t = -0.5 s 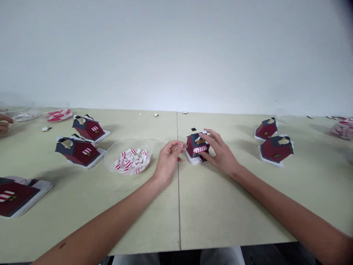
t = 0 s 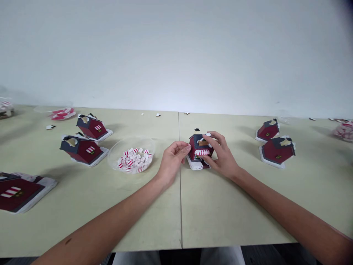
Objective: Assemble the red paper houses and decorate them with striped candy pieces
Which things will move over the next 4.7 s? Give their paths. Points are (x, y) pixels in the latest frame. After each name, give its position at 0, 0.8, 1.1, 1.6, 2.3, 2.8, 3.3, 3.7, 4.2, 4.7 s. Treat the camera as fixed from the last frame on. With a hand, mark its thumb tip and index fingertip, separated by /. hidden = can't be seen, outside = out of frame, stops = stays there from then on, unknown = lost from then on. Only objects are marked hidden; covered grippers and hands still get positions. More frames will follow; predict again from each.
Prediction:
red paper house: (200, 150) (200, 151) (200, 153) (202, 154) (199, 168) (198, 165) (197, 162) (199, 164) (201, 166) (198, 165)
small brown sign piece: (203, 143) (202, 144) (202, 145) (211, 144) hidden hidden hidden hidden hidden hidden
left hand: (192, 147)/(189, 146) (193, 148)/(189, 149) (194, 148)/(189, 150) (198, 150)/(192, 141) (205, 165)/(202, 145) (202, 160)/(201, 142) (200, 156)/(197, 141) (198, 152)/(200, 146) (197, 151)/(200, 146) (196, 151)/(198, 147)
right hand: (203, 155)/(202, 136) (202, 156)/(202, 137) (202, 156)/(202, 138) (208, 160)/(211, 136) (214, 166)/(202, 142) (213, 162)/(203, 139) (207, 162)/(204, 155) (209, 160)/(207, 161) (210, 159)/(208, 160) (207, 160)/(208, 163)

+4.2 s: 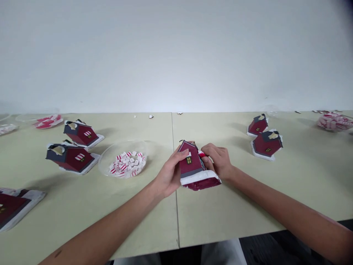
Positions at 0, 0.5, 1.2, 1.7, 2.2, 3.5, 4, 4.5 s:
left hand: (189, 151)/(193, 145) (188, 151)/(190, 147) (188, 149)/(191, 151) (185, 148)/(191, 151) (186, 149)/(188, 149) (186, 149)/(193, 153) (187, 150)/(192, 153) unknown
right hand: (203, 157)/(201, 159) (200, 159)/(202, 161) (200, 158)/(200, 159) (197, 158)/(200, 162) (196, 157)/(199, 160) (202, 157)/(201, 159) (198, 157)/(199, 159) (198, 159)/(199, 160)

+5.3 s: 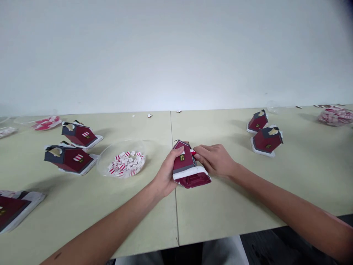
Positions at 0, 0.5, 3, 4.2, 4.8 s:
red paper house: (187, 164) (188, 163) (15, 166) stops
red paper house: (267, 140) (267, 140) (267, 140) (210, 142) (196, 148)
left hand: (184, 148)/(188, 151) (185, 148)/(188, 147) (63, 129)/(69, 128) (193, 154)/(183, 159) (180, 141)/(181, 143)
right hand: (195, 156)/(198, 160) (197, 158)/(197, 159) (284, 190)/(285, 180) (207, 134)/(209, 129) (197, 142)/(193, 130)

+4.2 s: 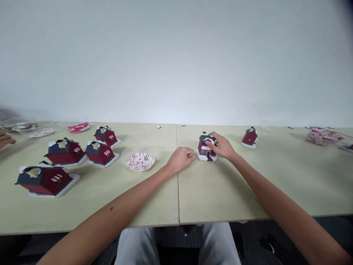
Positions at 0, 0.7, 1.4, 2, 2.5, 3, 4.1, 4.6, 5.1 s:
red paper house: (207, 147) (196, 149) (193, 151) (193, 152) (194, 153) (197, 163) (61, 138) (68, 153) (69, 152)
left hand: (194, 156)/(186, 158) (184, 144)/(185, 147) (187, 145)/(186, 149) (188, 146)/(187, 150) (191, 147)/(187, 148) (203, 164)/(199, 145) (81, 137)/(57, 126) (80, 149)/(66, 135) (84, 115)/(81, 111)
right hand: (206, 141)/(208, 138) (197, 146)/(194, 137) (198, 149)/(196, 139) (197, 152)/(195, 141) (201, 147)/(198, 139) (204, 147)/(191, 139) (241, 136)/(253, 129) unknown

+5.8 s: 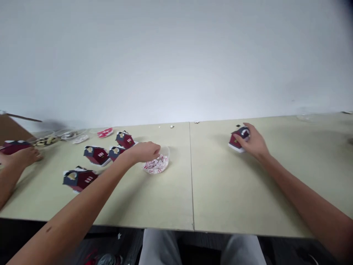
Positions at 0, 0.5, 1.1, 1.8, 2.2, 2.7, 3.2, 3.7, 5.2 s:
red paper house: (240, 138) (215, 144) (207, 148) (207, 149) (207, 150) (207, 152) (207, 151) (209, 151) (204, 152)
red-and-white striped candy piece: hidden (198, 140) (198, 153) (198, 150) (198, 150) hidden hidden hidden hidden
left hand: (159, 154)/(155, 157) (204, 141)/(201, 144) (200, 145)/(198, 147) (203, 146)/(201, 150) (204, 147)/(202, 151) (205, 148)/(200, 152) (205, 149)/(201, 153) (207, 150)/(202, 152) (211, 155)/(205, 139)
right hand: (235, 136)/(244, 124) (211, 147)/(216, 129) (207, 154)/(211, 136) (206, 155)/(211, 137) (206, 155)/(211, 138) (206, 160)/(210, 138) (205, 161)/(209, 138) (207, 158)/(211, 136) (210, 154)/(208, 142)

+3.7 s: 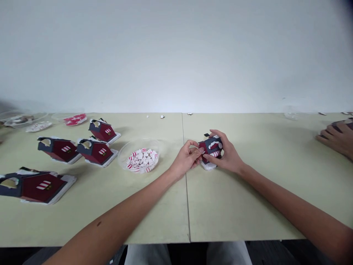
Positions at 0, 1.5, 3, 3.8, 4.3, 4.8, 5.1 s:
red paper house: (211, 150) (205, 149) (202, 145) stops
left hand: (206, 148)/(199, 149) (210, 154)/(202, 134) (204, 147)/(200, 134) (205, 150)/(199, 135) stops
right hand: (205, 156)/(210, 132) (209, 152)/(206, 138) (206, 153)/(208, 143) (208, 152)/(206, 143) stops

